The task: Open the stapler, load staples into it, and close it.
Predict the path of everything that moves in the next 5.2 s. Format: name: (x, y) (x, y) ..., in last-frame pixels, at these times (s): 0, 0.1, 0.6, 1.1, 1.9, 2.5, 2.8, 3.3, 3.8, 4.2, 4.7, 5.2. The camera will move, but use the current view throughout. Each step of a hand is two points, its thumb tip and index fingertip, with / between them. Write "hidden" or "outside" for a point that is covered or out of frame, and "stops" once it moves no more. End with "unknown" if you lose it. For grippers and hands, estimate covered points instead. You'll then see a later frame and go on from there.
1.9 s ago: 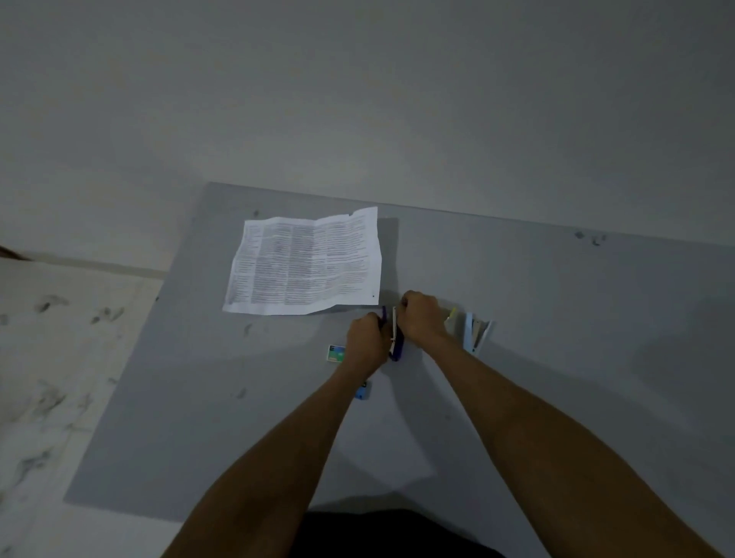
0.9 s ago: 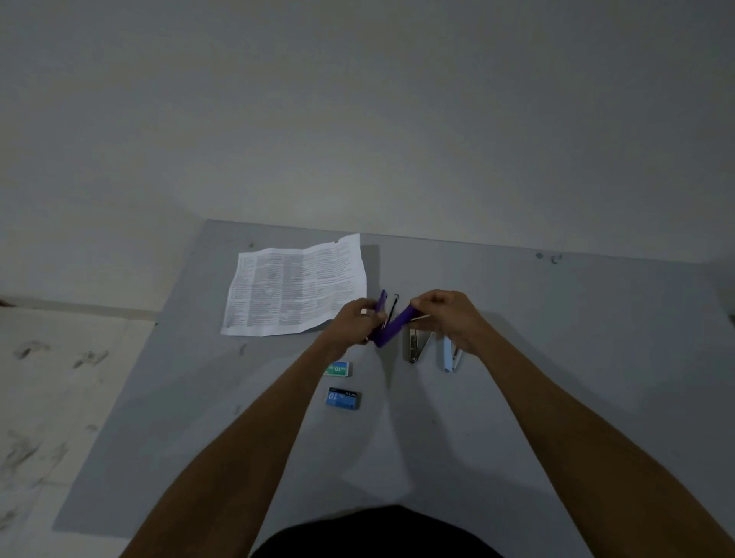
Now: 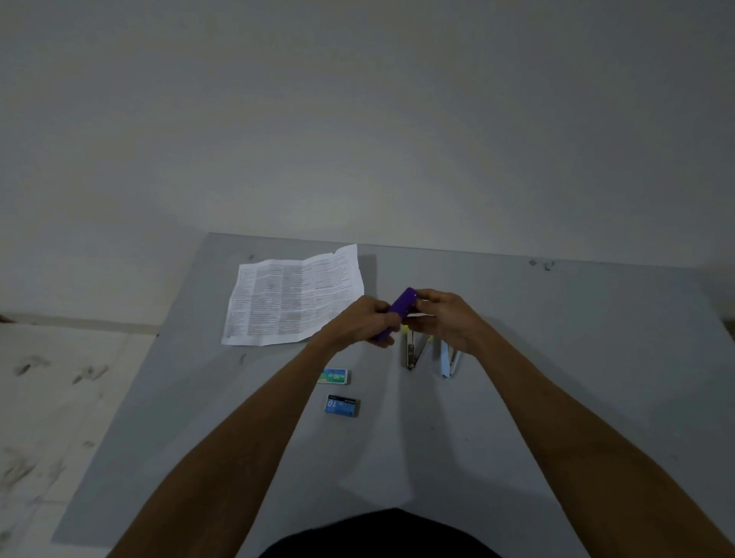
purple stapler: (396, 313) (396, 307) (393, 304) (389, 299) (390, 354) (399, 327) (383, 341) (362, 407) (377, 415) (382, 410) stops
printed sheet of paper: (295, 297) (295, 297) (295, 297) (295, 297) (295, 297) (295, 297) (295, 297) (295, 297) (295, 297) (287, 290) (274, 289) (274, 289)
left hand: (400, 321)/(395, 315) (401, 316)/(393, 311) (390, 302)/(382, 293) (371, 298)/(371, 294) (399, 337)/(400, 349) (395, 336)/(393, 333) (382, 341)/(382, 351) (367, 417)/(357, 410) (379, 423)/(376, 414) (387, 417)/(379, 402) (386, 406)/(378, 404) (387, 413)/(376, 398)
right hand: (414, 304)/(404, 298) (413, 306)/(407, 303) (425, 312)/(419, 305) (430, 315)/(428, 306) (429, 308)/(422, 309) (441, 307)/(417, 303) (436, 339)/(420, 346) (392, 349)/(386, 355) (365, 328)/(345, 305) (345, 325)/(319, 305) (337, 353)/(320, 336) (374, 325)/(365, 328)

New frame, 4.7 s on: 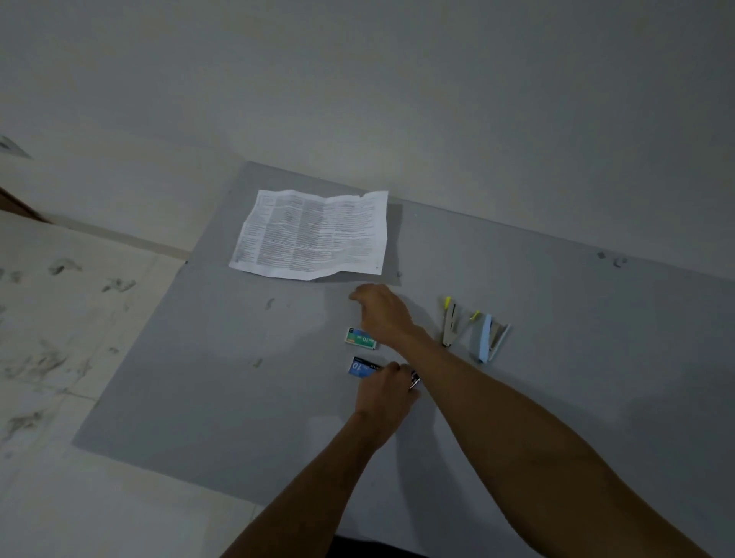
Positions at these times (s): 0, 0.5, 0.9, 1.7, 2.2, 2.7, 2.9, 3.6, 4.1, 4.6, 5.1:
purple stapler: (413, 379) (411, 380) (412, 381) (421, 394) (404, 408) stops
blue staple box: (364, 368) (364, 368) (364, 368) (364, 368) (369, 367) (392, 344) (410, 326) (419, 318) stops
left hand: (416, 382)/(406, 377) (416, 388)/(405, 370) (414, 390)/(400, 376) (422, 404)/(408, 386) (371, 374)/(375, 351) (389, 357)/(395, 338) (411, 342)/(412, 321) (416, 326)/(413, 334) (414, 329)/(412, 336) (414, 329)/(412, 337) (413, 323)/(409, 329)
right hand: (370, 316)/(354, 294) (414, 293)/(403, 294) (435, 312)/(424, 310) (496, 399)/(494, 399) (475, 367)/(473, 357) (425, 344)/(418, 335) (424, 338)/(424, 329) (442, 328)/(441, 326) (454, 331)/(450, 330) (443, 326)/(447, 329) (469, 333)/(462, 324)

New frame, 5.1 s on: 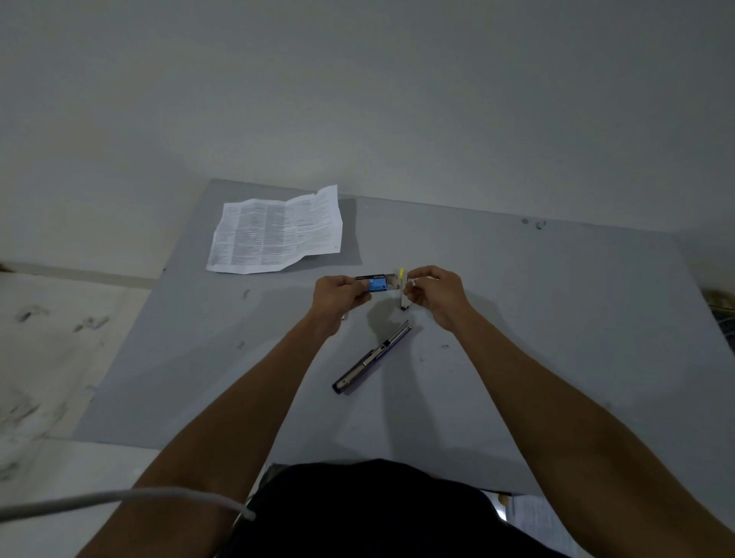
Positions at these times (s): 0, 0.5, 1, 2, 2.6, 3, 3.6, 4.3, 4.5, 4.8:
purple stapler: (372, 358) (372, 358) (372, 358) (372, 358) (382, 337) (381, 305) (384, 303) (385, 298) stops
blue staple box: (373, 283) (373, 283) (347, 298) hidden (321, 330) stops
strip of staples: hidden hidden (367, 299) (393, 294) (414, 302) (414, 292) (413, 292) (410, 291) stops
left hand: (368, 284)/(366, 290) (367, 283)/(354, 281) (342, 301)/(339, 294) (321, 312)/(311, 309) (377, 340)/(377, 335) (381, 309)/(384, 299) (384, 304)/(386, 295) (386, 299)/(389, 289) (384, 296)/(387, 288) (381, 295)/(385, 287)
right hand: (416, 286)/(409, 280) (391, 282)/(393, 284) (376, 301)/(368, 296) (393, 302)/(391, 301) (415, 304)/(412, 301) (418, 290)/(411, 291) (421, 291)/(413, 292) (422, 292)/(413, 283) (423, 293)/(414, 290) (430, 288)/(416, 284)

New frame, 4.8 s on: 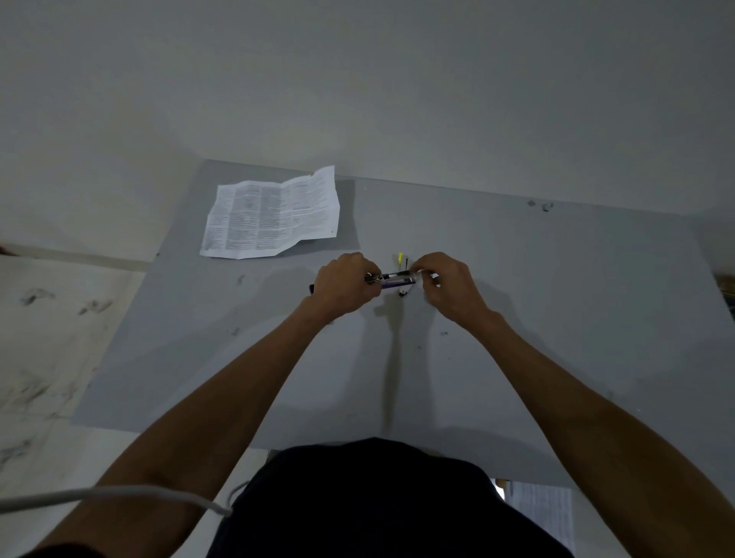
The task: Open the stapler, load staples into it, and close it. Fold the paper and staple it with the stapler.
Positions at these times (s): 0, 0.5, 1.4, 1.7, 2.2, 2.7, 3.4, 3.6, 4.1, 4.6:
purple stapler: (380, 282) (388, 280) (388, 283) (406, 297) (374, 263) (359, 251) (409, 263) (408, 258) (416, 247) (410, 246)
printed sheet of paper: (272, 215) (272, 215) (272, 215) (272, 215) (272, 215) (293, 213) (347, 216) (378, 208) (390, 182) (383, 178)
left hand: (377, 281)/(381, 273) (386, 293)/(382, 277) (396, 295)/(382, 281) (360, 283)/(348, 288) (310, 252)/(289, 229) (305, 240)/(308, 231) (299, 222)/(303, 217) (333, 221)/(346, 200) (355, 227)/(350, 177) (360, 215)/(358, 214)
right hand: (429, 275)/(414, 270) (414, 269)/(411, 272) (393, 272)/(386, 275) (408, 271)/(402, 283) (366, 237)/(366, 249) (345, 207)/(342, 234) (386, 227)/(386, 230) (390, 213)/(386, 224) (403, 213)/(411, 217) (398, 210)/(400, 217)

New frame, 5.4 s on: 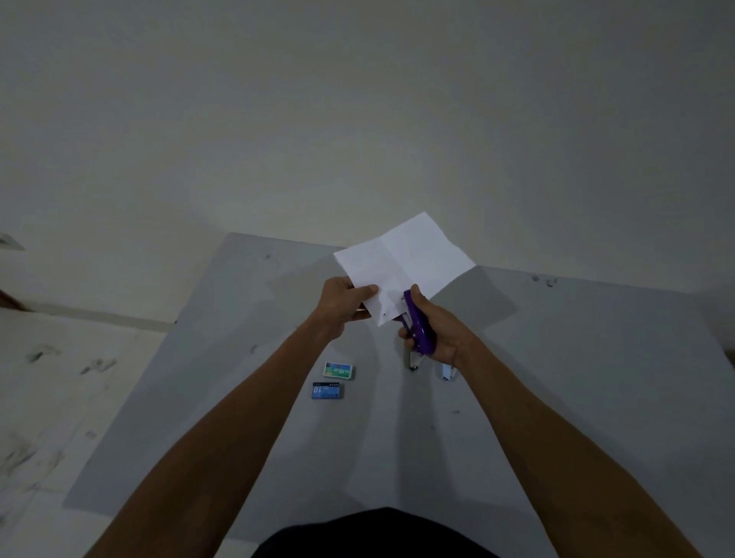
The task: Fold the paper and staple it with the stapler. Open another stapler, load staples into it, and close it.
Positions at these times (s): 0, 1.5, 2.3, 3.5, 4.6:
purple stapler: (418, 323) (399, 314) (348, 303) (366, 298) hidden
printed sheet of paper: (402, 265) (376, 263) (327, 302) stops
yellow-tipped metal stapler: (415, 360) (415, 360) (415, 360) (415, 360) (401, 325)
left hand: (375, 289)/(373, 287) (358, 292)/(356, 291) (336, 332)/(325, 316) (340, 345)/(331, 319) (398, 323)/(397, 335)
right hand: (409, 287)/(394, 311) (383, 306)/(387, 312) (350, 338)/(356, 332) (377, 320)/(396, 318) (402, 341)/(407, 339)

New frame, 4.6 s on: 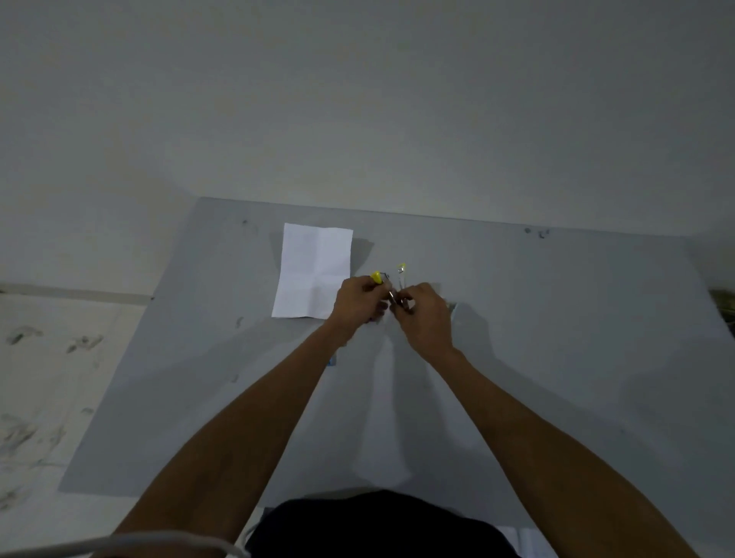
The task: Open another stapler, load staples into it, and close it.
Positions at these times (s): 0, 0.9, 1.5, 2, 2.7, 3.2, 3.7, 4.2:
yellow-tipped metal stapler: (392, 289) (407, 304) (393, 318) (389, 330) (391, 310) (381, 318) (372, 308) (367, 313)
left hand: (389, 287)/(388, 300) (405, 294)/(400, 290) (383, 287)/(379, 282) (394, 298)/(390, 287) (389, 287)/(380, 279) (389, 308)/(396, 325) (375, 287)/(383, 303) (375, 286)/(379, 303)
right hand: (394, 305)/(398, 302) (430, 306)/(428, 301) (414, 282)/(404, 276) (396, 292)/(395, 288) (423, 292)/(423, 294) (420, 292)/(416, 288) (409, 278)/(400, 272) (394, 283)/(391, 279)

